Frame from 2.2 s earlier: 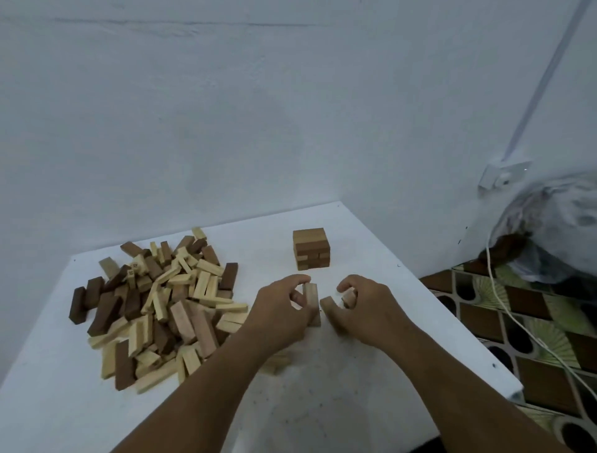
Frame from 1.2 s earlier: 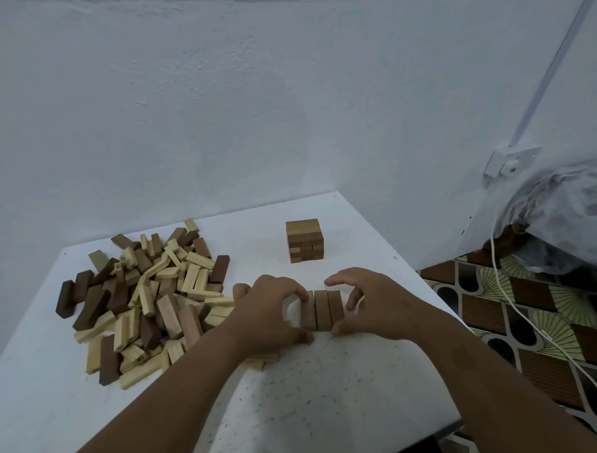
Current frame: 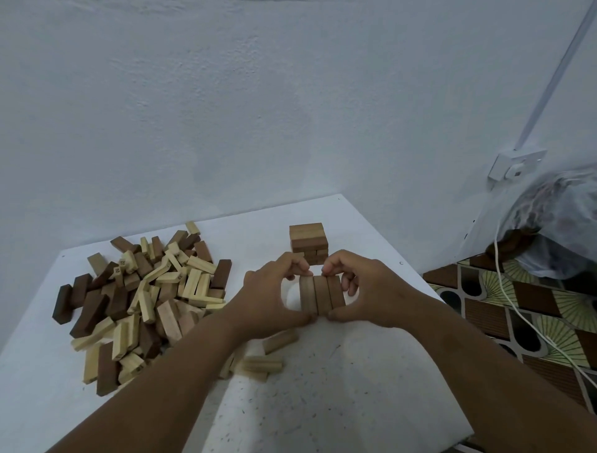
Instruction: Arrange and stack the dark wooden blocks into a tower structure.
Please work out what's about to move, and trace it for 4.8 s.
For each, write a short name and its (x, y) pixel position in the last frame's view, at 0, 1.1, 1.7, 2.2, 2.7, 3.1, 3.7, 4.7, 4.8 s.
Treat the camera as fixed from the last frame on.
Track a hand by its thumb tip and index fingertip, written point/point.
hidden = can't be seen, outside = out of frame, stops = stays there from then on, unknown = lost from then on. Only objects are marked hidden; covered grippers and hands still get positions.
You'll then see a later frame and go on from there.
tan wooden block: (308, 295) (296, 233) stops
brown wooden block: (322, 294) (308, 231) stops
reddish-brown wooden block: (336, 292) (319, 230) stops
reddish-brown wooden block: (118, 302) (118, 302) (118, 302) (118, 302) (118, 302) hidden hidden (113, 319) (106, 323)
tan wooden block: (188, 324) hidden hidden hidden hidden hidden hidden (187, 311) (188, 301)
left hand: (319, 316)/(309, 270) (305, 247)/(295, 213) (299, 249)/(289, 207) (300, 247)/(288, 205) (277, 235)/(272, 200) (202, 264)/(210, 256) (169, 330)/(172, 330) (90, 344)/(86, 342) (85, 346)/(81, 344)
right hand: (328, 319)/(325, 276) (314, 247)/(309, 213) (318, 248)/(309, 213) (318, 246)/(309, 213) (303, 222)/(301, 198) (230, 251)/(225, 234) (222, 297)/(212, 287) (194, 314)/(186, 294) (192, 306)/(186, 290)

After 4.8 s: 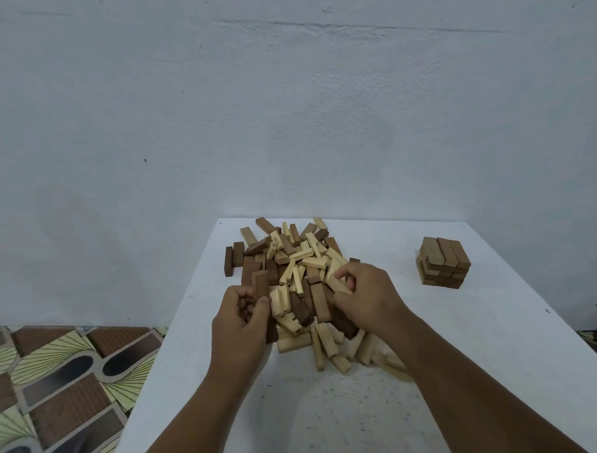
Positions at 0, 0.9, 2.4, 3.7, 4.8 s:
reddish-brown wooden block: (260, 285) (266, 285) (453, 346) (465, 368) (464, 368)
light brown wooden block: (320, 302) (326, 295) (474, 349) (472, 355) (471, 354)
tan wooden block: (340, 286) (338, 292) (489, 341) (469, 340) (470, 340)
left hand: (262, 298)/(262, 296) (266, 300)/(268, 298) (451, 327)/(451, 322) (455, 370)/(451, 350) (458, 375)/(459, 353)
right hand: (339, 291)/(333, 276) (337, 305)/(343, 296) (488, 356)/(485, 339) (490, 387)/(469, 343) (487, 384)/(477, 345)

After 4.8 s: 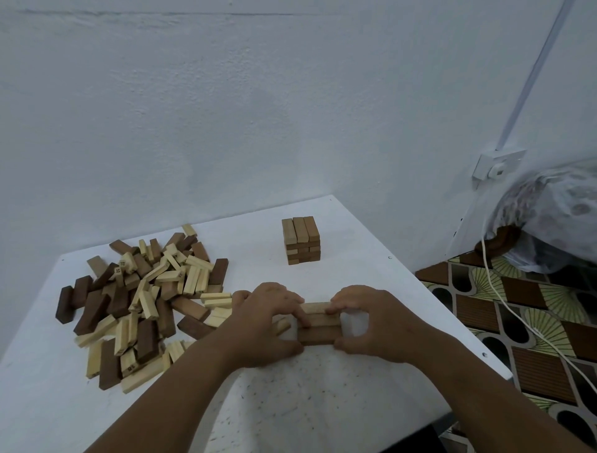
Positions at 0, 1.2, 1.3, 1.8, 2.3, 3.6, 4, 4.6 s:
reddish-brown wooden block: (319, 334) (301, 225) (301, 225) (301, 230) stops
light brown wooden block: (320, 320) (299, 217) (299, 217) (299, 223) stops
tan wooden block: (316, 308) (297, 208) (298, 209) (297, 216) stops
left hand: (307, 345)/(309, 323) (289, 233)/(277, 209) (289, 232)/(278, 208) (289, 237)/(277, 210) (271, 216)/(281, 221) (286, 243)/(274, 200) (266, 213)/(293, 214) (272, 212)/(295, 211)
right hand: (334, 343)/(326, 310) (317, 232)/(316, 207) (317, 231)/(316, 207) (316, 236)/(313, 211) (333, 213)/(318, 217) (309, 230)/(315, 204) (325, 210)/(316, 207) (331, 204)/(315, 204)

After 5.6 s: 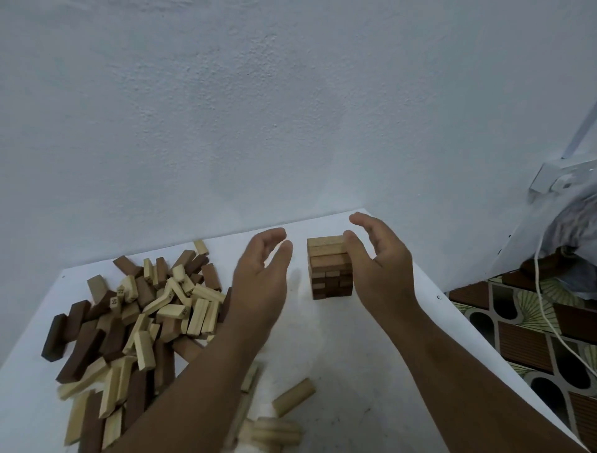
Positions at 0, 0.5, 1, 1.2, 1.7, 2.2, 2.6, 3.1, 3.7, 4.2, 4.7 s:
dark brown wooden block: (138, 396) (138, 396) (138, 396) (137, 401) (119, 384) (69, 399) (76, 394) (282, 392) (355, 423) (368, 411) (369, 404)
brown wooden block: (164, 364) (164, 364) (164, 364) (164, 364) (164, 364) (164, 360) (183, 361) (348, 410) (392, 413) (389, 409) (392, 409)
dark brown wooden block: (194, 380) (194, 380) (189, 383) (191, 381) (195, 357) (183, 363) (247, 372) (333, 383) (447, 399) (409, 408) (410, 406)
left hand: (285, 241)/(290, 227) (165, 341)/(176, 336) (112, 430)/(113, 407) (141, 425)/(135, 390) (73, 392)/(99, 408) outside/(38, 408) (14, 405)/(33, 384) (279, 387)/(279, 342) (368, 400)/(357, 393) (380, 446)/(379, 379) (390, 447)/(383, 372)
right hand: (351, 231)/(350, 214) (226, 337)/(219, 323) (194, 400)/(191, 381) (199, 389)/(189, 362) (189, 355)/(176, 346) (158, 384)/(163, 367) (184, 376)/(191, 370) (346, 414)/(371, 446) (429, 412)/(437, 380) (405, 391)/(407, 349) (399, 445)/(380, 355)

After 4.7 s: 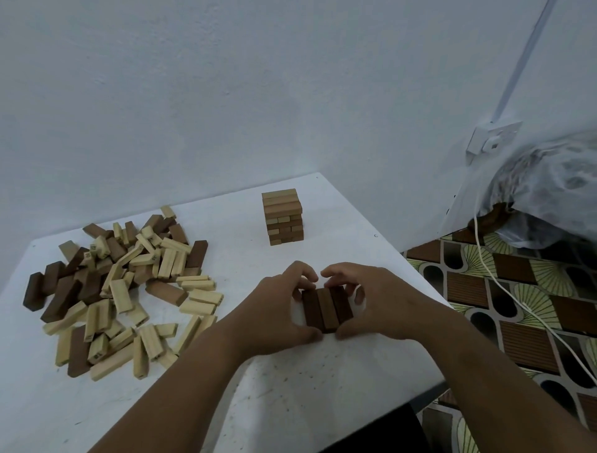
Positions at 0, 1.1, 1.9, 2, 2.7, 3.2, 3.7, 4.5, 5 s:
dark brown wooden block: (312, 311) (268, 194) stops
brown wooden block: (327, 309) (280, 191) (280, 196) stops
dark brown wooden block: (342, 306) (293, 189) (292, 194) stops
medium brown wooden block: (165, 292) (165, 292) (165, 292) (165, 292) (165, 292) (171, 293) (178, 295) (125, 284) (260, 302)
medium brown wooden block: (191, 272) (191, 272) (191, 272) (191, 272) (191, 272) (191, 272) (191, 272) (192, 273) (305, 298)
left hand: (325, 334)/(320, 282) (281, 210)/(264, 170) (281, 213)/(269, 161) (277, 212)/(264, 158) (181, 217)/(184, 206) (158, 286)/(172, 275) (162, 284)/(170, 286) (95, 284)/(109, 281) (250, 292)/(248, 276)
right hand: (333, 333)/(320, 273) (287, 210)/(282, 169) (284, 209)/(277, 168) (287, 208)/(280, 165) (206, 202)/(201, 191) (190, 262)/(184, 239) (198, 255)/(195, 265) (178, 276)/(201, 264) (298, 290)/(325, 306)

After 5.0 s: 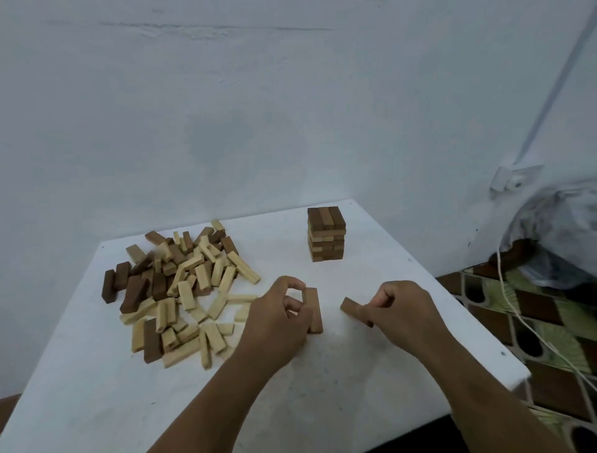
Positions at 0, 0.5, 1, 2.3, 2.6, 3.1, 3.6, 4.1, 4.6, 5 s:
medium brown wooden block: (312, 310) (355, 323) (357, 326) (360, 343) (358, 343) (345, 264) (332, 212) stops
medium brown wooden block: (354, 310) (370, 325) (370, 325) (358, 329) (357, 329) (344, 253) (330, 205) (328, 209) stops
dark brown wooden block: hidden (401, 300) (387, 321) (355, 315) (354, 316) (342, 242) (327, 197) (326, 203) stops
left hand: (309, 299)/(307, 284) (353, 309)/(347, 298) (348, 318)/(352, 311) (344, 347)/(333, 329) (344, 344)/(334, 329) (328, 273)/(321, 249) (319, 219)/(308, 195) (321, 222)/(307, 201) (293, 229)/(285, 199) (208, 246)/(208, 229)
right hand: (350, 302)/(375, 318) (400, 314)/(398, 291) (392, 309)/(385, 294) (374, 355)/(365, 321) (376, 356)/(364, 321) (363, 274)/(367, 241) (350, 220)/(348, 195) (347, 225)/(346, 199) (335, 211)/(336, 184) (255, 234)/(251, 217)

